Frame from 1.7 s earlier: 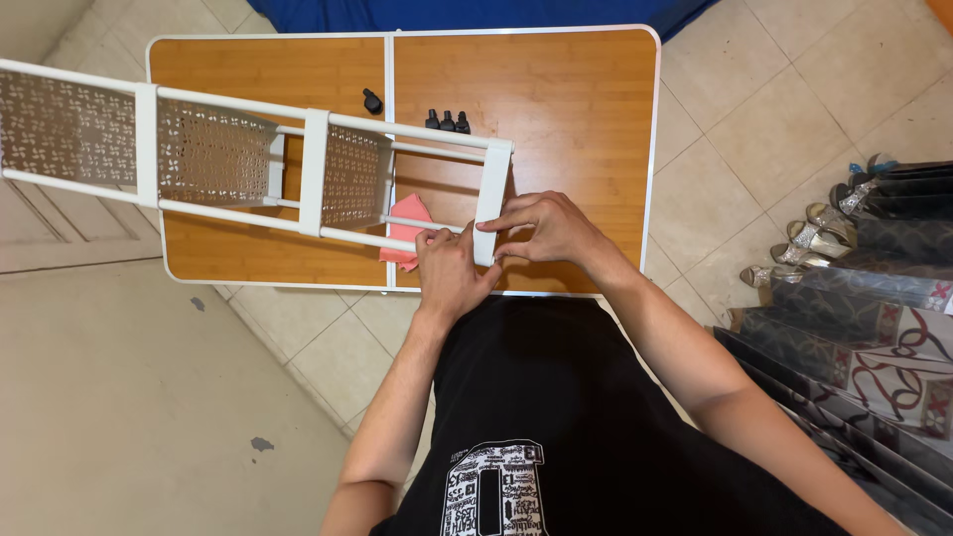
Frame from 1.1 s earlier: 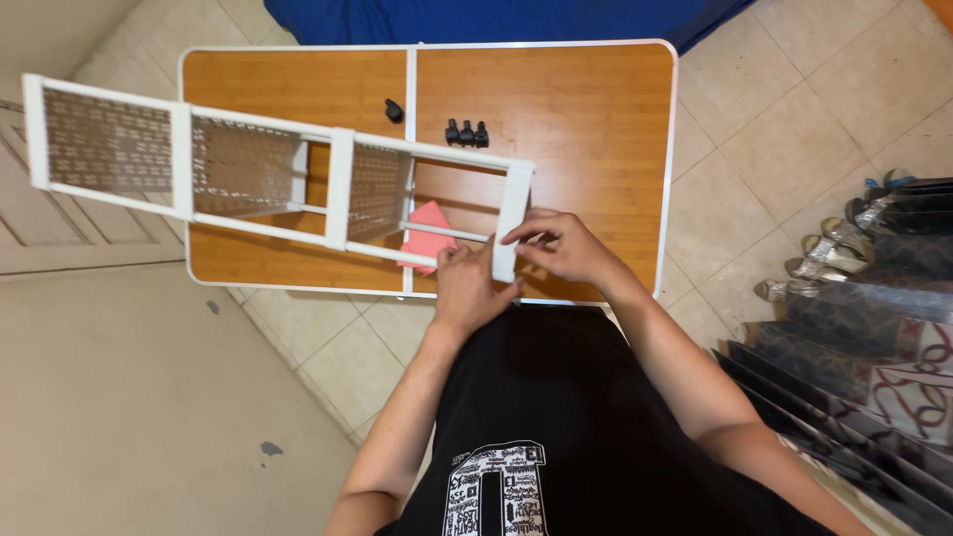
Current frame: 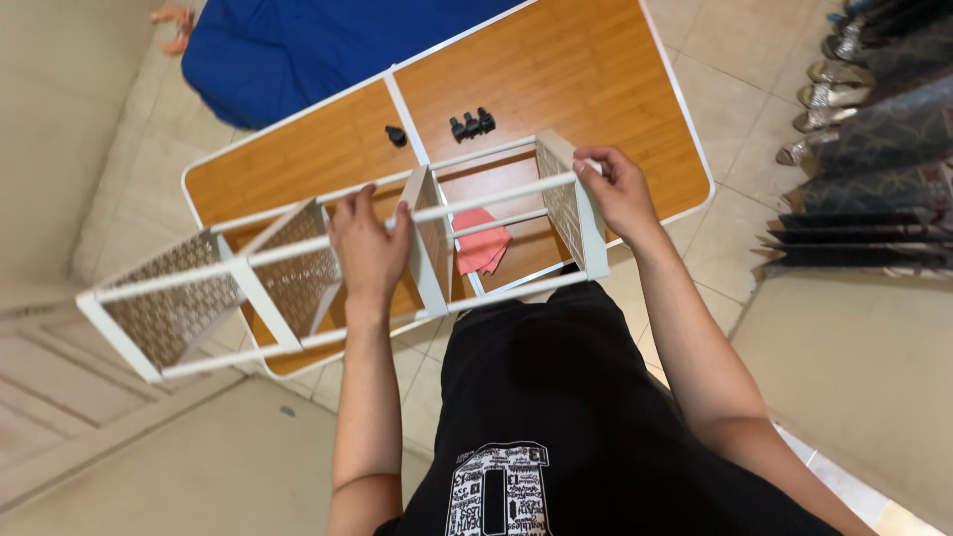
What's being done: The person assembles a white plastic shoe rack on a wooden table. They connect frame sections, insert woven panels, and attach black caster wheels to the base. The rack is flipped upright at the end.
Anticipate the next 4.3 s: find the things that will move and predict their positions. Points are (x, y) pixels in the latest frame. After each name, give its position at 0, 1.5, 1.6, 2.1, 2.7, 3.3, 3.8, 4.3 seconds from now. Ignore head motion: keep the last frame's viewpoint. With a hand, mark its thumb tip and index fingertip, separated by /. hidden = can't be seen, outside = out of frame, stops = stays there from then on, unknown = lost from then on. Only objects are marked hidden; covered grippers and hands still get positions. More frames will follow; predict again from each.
white plastic shoe rack: (357, 261) (414, 228) (412, 221) (440, 224) (453, 219) (466, 232) (470, 234) (480, 217)
left hand: (404, 204)/(372, 184) (494, 251)/(453, 203) (493, 249)/(448, 198) (429, 204)/(384, 172) (480, 234)/(458, 231) (505, 251)/(486, 244) (512, 257)/(490, 251) (519, 256)/(497, 252)
right hand: (579, 166)/(578, 157) (641, 163)/(670, 162) (642, 163)/(671, 164) (686, 171)/(709, 172) (712, 179)/(757, 151) (528, 170)/(544, 154) (546, 160)/(553, 154) (557, 151)/(557, 146)

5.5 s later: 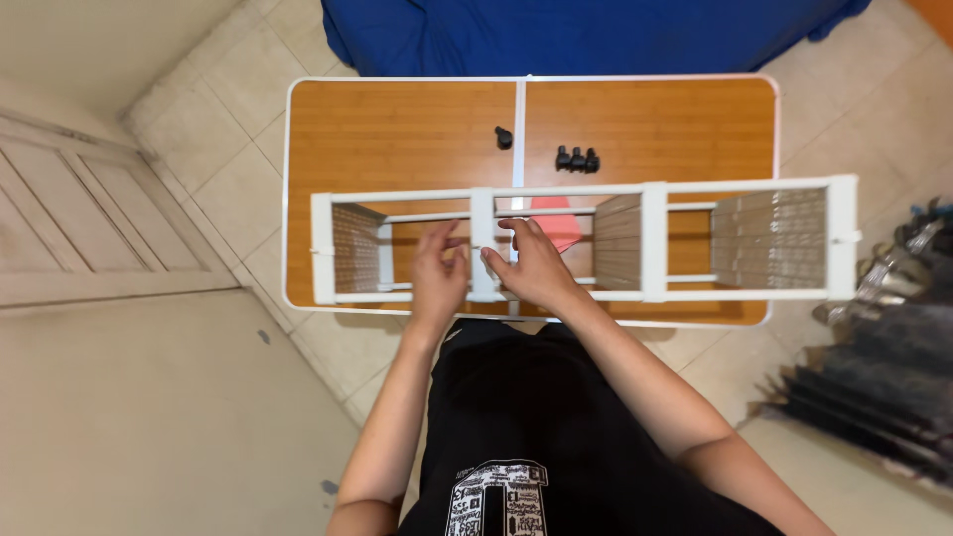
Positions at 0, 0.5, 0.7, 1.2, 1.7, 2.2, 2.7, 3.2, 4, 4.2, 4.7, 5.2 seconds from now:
white plastic shoe rack: (573, 244) (568, 236) (562, 241) (533, 232) (552, 235) (565, 240) (586, 239) (660, 220) (627, 207) (627, 207) (570, 225) (572, 224)
left hand: (460, 246)/(457, 217) (483, 260)/(475, 209) (461, 254)/(457, 213) (286, 237)/(293, 211) (281, 240)/(304, 212) (318, 232)/(320, 209) (565, 199)/(574, 165) (807, 223)/(814, 210) (815, 215)/(847, 174) (721, 164)/(732, 146) (416, 201)/(403, 198) (406, 185)/(414, 187)
right hand: (485, 250)/(503, 222) (490, 233)/(496, 235) (498, 229)/(497, 225) (343, 237)/(365, 217) (312, 242)/(343, 244) (421, 203)/(407, 205) (664, 222)/(647, 207) (838, 219)/(872, 206) (853, 203)/(846, 197) (841, 202)/(831, 195) (703, 169)/(674, 181) (707, 176)/(687, 180)

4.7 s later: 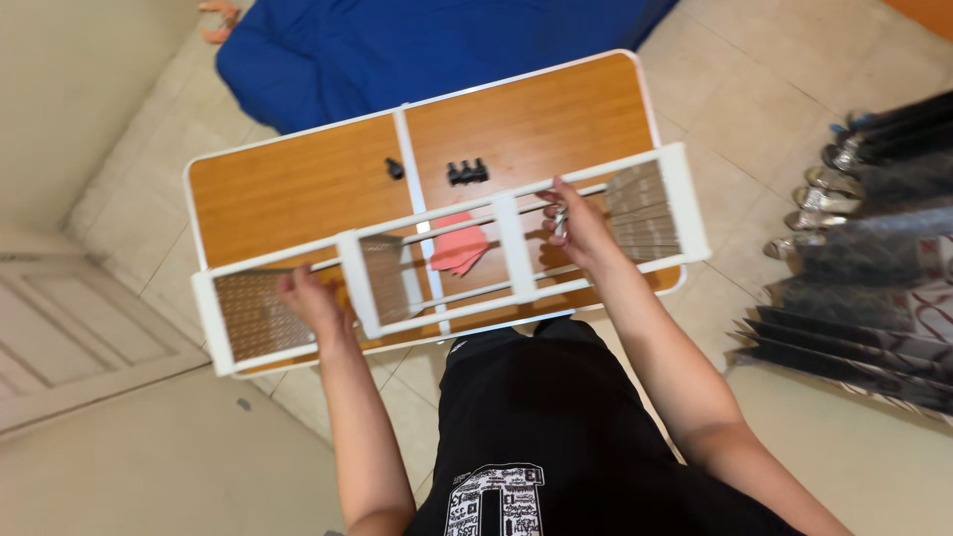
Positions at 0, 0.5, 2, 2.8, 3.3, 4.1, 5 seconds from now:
left hand: (303, 266)/(295, 264) (278, 259)/(289, 257) (373, 338)/(377, 374) (490, 257)/(513, 253) (514, 237)/(520, 265) (617, 228)/(612, 219) (610, 223)/(607, 222)
right hand: (557, 178)/(539, 193) (564, 183)/(549, 190) (574, 304)/(563, 326) (485, 273)/(477, 257) (625, 215)/(626, 197) (619, 226)/(620, 216) (620, 219)/(621, 207)

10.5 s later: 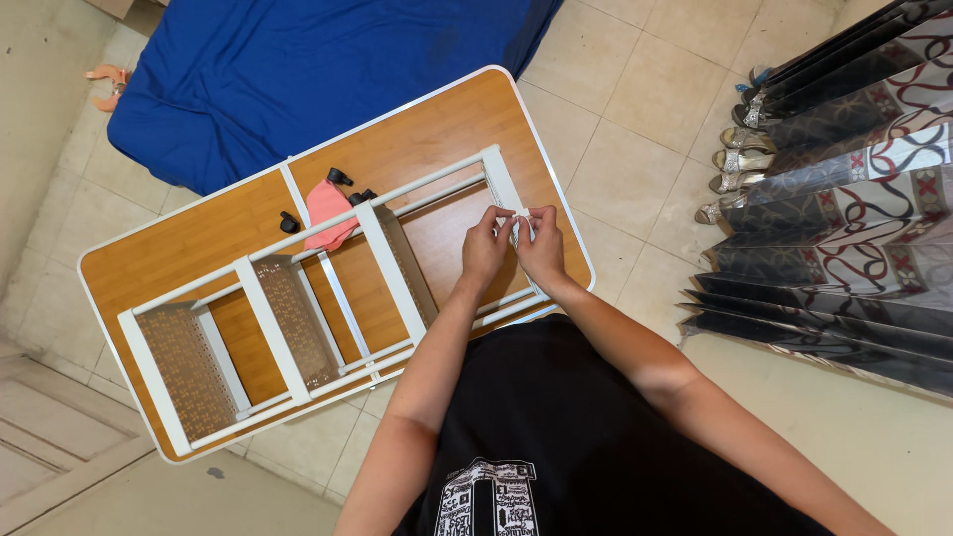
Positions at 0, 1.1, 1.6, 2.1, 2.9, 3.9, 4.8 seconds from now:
left hand: (513, 220)/(509, 217) (514, 221)/(508, 217) (514, 221)/(507, 218) (480, 237)/(486, 234) (441, 274)/(447, 271) (392, 297)/(424, 302) (406, 307)/(417, 310)
right hand: (521, 218)/(531, 212) (522, 217)/(530, 213) (522, 217)/(528, 210) (522, 221)/(529, 210) (496, 259)/(488, 250) (416, 325)/(413, 316) (414, 312)/(408, 296)

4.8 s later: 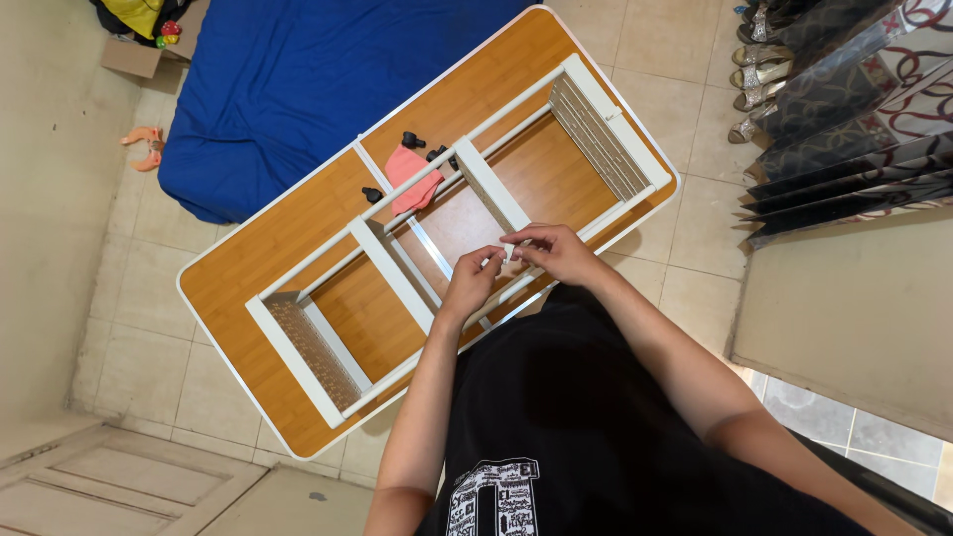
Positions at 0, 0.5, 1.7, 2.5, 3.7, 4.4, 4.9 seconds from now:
small white plastic hook: (508, 252) (527, 225) (515, 223) stops
left hand: (502, 255)/(511, 258) (525, 235)/(520, 228) (512, 231)/(507, 225) (512, 222)/(509, 217) (511, 227)/(507, 226) stops
right hand: (516, 251)/(505, 239) (535, 223)/(528, 217) (522, 224)/(514, 217) (520, 220)/(514, 211) (517, 221)/(511, 217) stops

